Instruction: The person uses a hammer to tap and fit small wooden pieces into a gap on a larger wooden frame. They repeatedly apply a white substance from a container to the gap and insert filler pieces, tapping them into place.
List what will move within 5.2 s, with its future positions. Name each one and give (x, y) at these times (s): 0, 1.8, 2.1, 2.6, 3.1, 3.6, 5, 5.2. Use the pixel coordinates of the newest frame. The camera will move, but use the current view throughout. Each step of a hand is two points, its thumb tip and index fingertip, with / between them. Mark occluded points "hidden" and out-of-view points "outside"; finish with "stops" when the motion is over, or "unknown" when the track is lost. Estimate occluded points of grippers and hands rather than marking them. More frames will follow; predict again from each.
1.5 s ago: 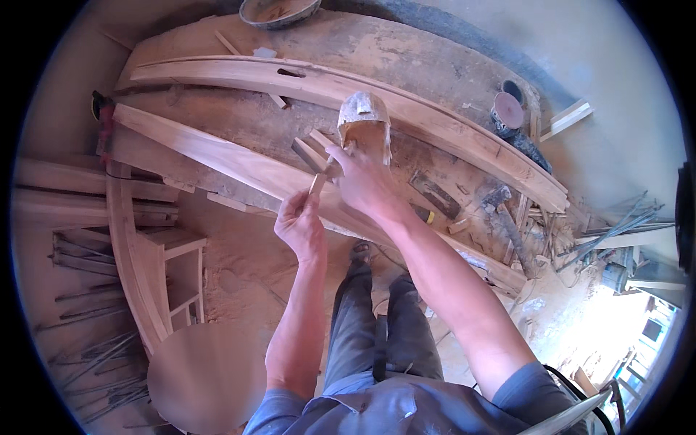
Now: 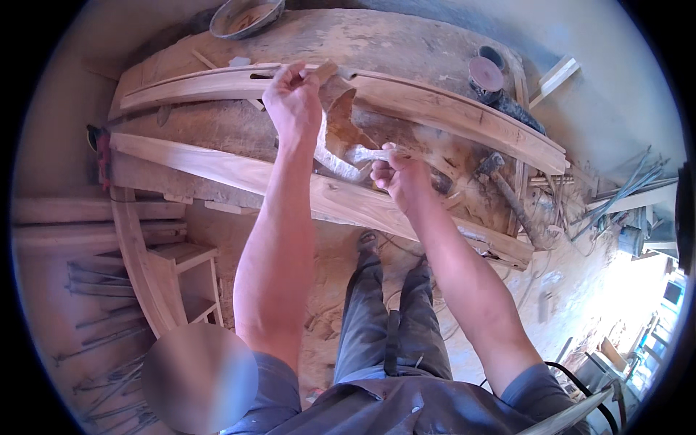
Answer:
glue-covered brush: (378, 154) (509, 266) (525, 260) (406, 143) (358, 152) stops
wooden-handled hatchet hammer: (508, 194) (508, 194) (508, 194) (508, 194) (502, 187) (488, 181) (560, 238) (555, 238)
small wooden wedge: (323, 73) (343, 179) (350, 178) (363, 163) (438, 209) (496, 250) (480, 257) (480, 257)
left hand: (310, 74)/(307, 65) (350, 173)/(349, 164) (355, 170)/(354, 161) (360, 182)/(365, 168) (426, 222)/(432, 214) (476, 250)/(485, 247) (492, 250)/(475, 247) (495, 250)/(480, 247)
right hand: (387, 153)/(383, 147) (522, 260)/(524, 263) (533, 247)/(541, 251) (425, 141)/(428, 135) (526, 203)/(531, 191) (515, 214)/(517, 202) (549, 273)/(550, 264) (547, 272)/(546, 260)

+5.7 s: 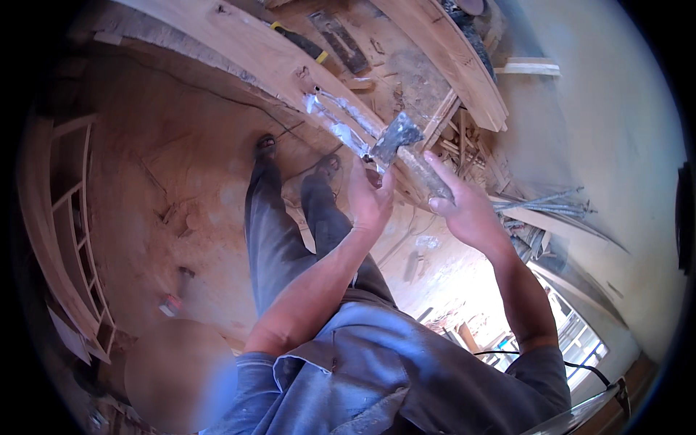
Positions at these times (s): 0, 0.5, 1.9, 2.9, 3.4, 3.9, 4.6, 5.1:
wooden-handled hatchet hammer: (415, 161) (415, 146) (436, 164) (363, 187) (326, 195) (318, 187) (351, 199) (392, 204)
left hand: (389, 170)/(372, 161) (390, 170)/(374, 162) (381, 166)/(345, 148) (332, 67)/(325, 61) (330, 68)/(324, 61) stops
right hand: (437, 204)/(429, 157) (442, 192)/(425, 148) (448, 207)/(453, 160) (366, 227)/(381, 220) (333, 231)/(352, 220) (324, 232)/(337, 218) (350, 237)/(348, 230) (390, 228)/(387, 218)

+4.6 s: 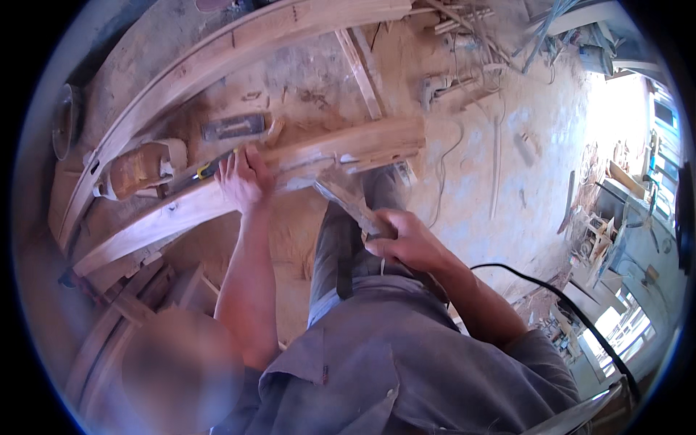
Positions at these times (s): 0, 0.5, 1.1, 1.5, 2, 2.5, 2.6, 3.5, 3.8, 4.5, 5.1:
wooden-handled hatchet hammer: (357, 207) (394, 176) (319, 72) (333, 68) (333, 68) (340, 68) (343, 69) (427, 149) (419, 155) (390, 127) (273, 103)
chisel with black and yellow handle: (207, 170) (207, 170) (207, 170) (207, 170) (207, 170) (226, 162) (238, 155) (183, 113) (207, 108) (241, 113) (239, 116)
left hand: (251, 149)/(249, 147) (251, 150)/(249, 148) (252, 156)/(250, 151) (257, 155)/(255, 154) (270, 153)/(264, 154) (257, 151)/(256, 138) (257, 152)/(258, 144) (179, 99)/(172, 74) (204, 88)/(200, 88) (278, 102)/(266, 107) (282, 96)/(275, 90)
right hand: (369, 244)/(372, 233) (399, 207)/(397, 195) (356, 70)/(331, 56) (310, 128)/(291, 124) (317, 96)/(294, 84) (357, 73)/(346, 58) (357, 77)/(353, 66) (406, 153)/(414, 151) (399, 167)/(404, 159) (341, 151)/(356, 122) (306, 132)/(299, 109)

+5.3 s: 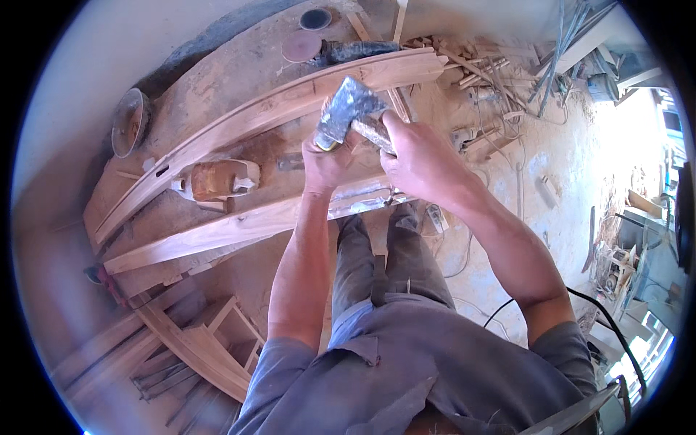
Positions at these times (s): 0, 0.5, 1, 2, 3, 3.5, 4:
wooden-handled hatchet hammer: (369, 128) (366, 131) (386, 126) (403, 124) stops
chisel with black and yellow handle: (325, 142) (312, 138) (313, 145) (333, 174) (325, 171) stops
thin wooden filler piece: (344, 161) (344, 161) (344, 161) (402, 183) (417, 191) stops
left hand: (355, 135)/(351, 132) (339, 130)/(333, 128) (337, 143)/(330, 143) (341, 174)/(338, 156) (384, 197)/(390, 191) (383, 196)/(389, 193) (379, 205)/(390, 199)
right hand: (386, 150)/(388, 130) (383, 153)/(381, 137) (399, 137)/(396, 134) (405, 177)/(406, 173) (448, 187)/(446, 183) stops

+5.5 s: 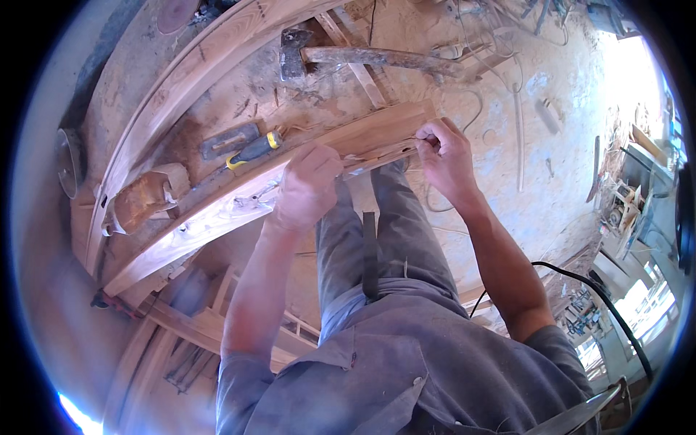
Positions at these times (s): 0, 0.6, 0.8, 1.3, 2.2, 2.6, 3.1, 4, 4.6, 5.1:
wooden-handled hatchet hammer: (351, 55) (351, 55) (351, 55) (351, 55) (351, 55) (351, 55) (365, 59) (389, 63) (385, 64) (391, 53)
thin wooden filler piece: (380, 152) (380, 152) (381, 149) (379, 152) (358, 150) (317, 134) (310, 90) (350, 72) hidden hidden
left hand: (329, 174)/(341, 170) (327, 173)/(342, 168) (306, 161)/(319, 155) (324, 168)/(331, 167) (336, 156)/(331, 153) (310, 136)/(306, 134) (301, 96)/(300, 101) (346, 80)/(344, 81) (349, 81)/(345, 82) (342, 75)/(338, 81)
right hand: (424, 141)/(422, 136) (423, 141)/(422, 137) (424, 141)/(422, 136) (426, 142)/(422, 136) (382, 148)/(378, 143) (384, 121)/(379, 107) (402, 69)/(399, 57) (417, 82)/(422, 68) (419, 84)/(421, 67) (400, 74)/(409, 60)

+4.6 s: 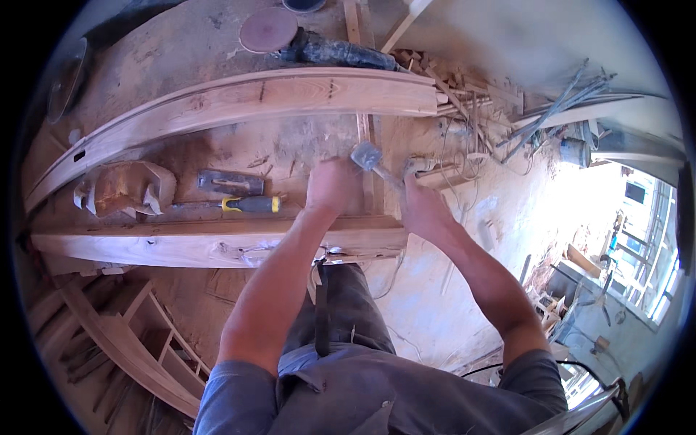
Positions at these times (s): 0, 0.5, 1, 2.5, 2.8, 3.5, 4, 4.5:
wooden-handled hatchet hammer: (387, 176) (401, 175) (392, 179) (345, 167) stops
thin wooden filler piece: hidden hidden hidden (309, 222) (304, 225) (235, 235) (226, 235) (208, 216)
left hand: (351, 177)/(348, 176) (348, 169)/(343, 173) (346, 169)/(346, 172) (297, 214)/(303, 215) (288, 219)/(285, 218) (227, 223)/(227, 207) (206, 222)/(212, 198) (210, 221)/(217, 217)
right hand: (406, 202)/(412, 189) (400, 194)/(410, 185) (403, 196)/(409, 182) (316, 232)/(316, 226) (303, 237)/(301, 225) (240, 239)/(241, 256) (228, 235)/(231, 233) (217, 232)/(218, 221)

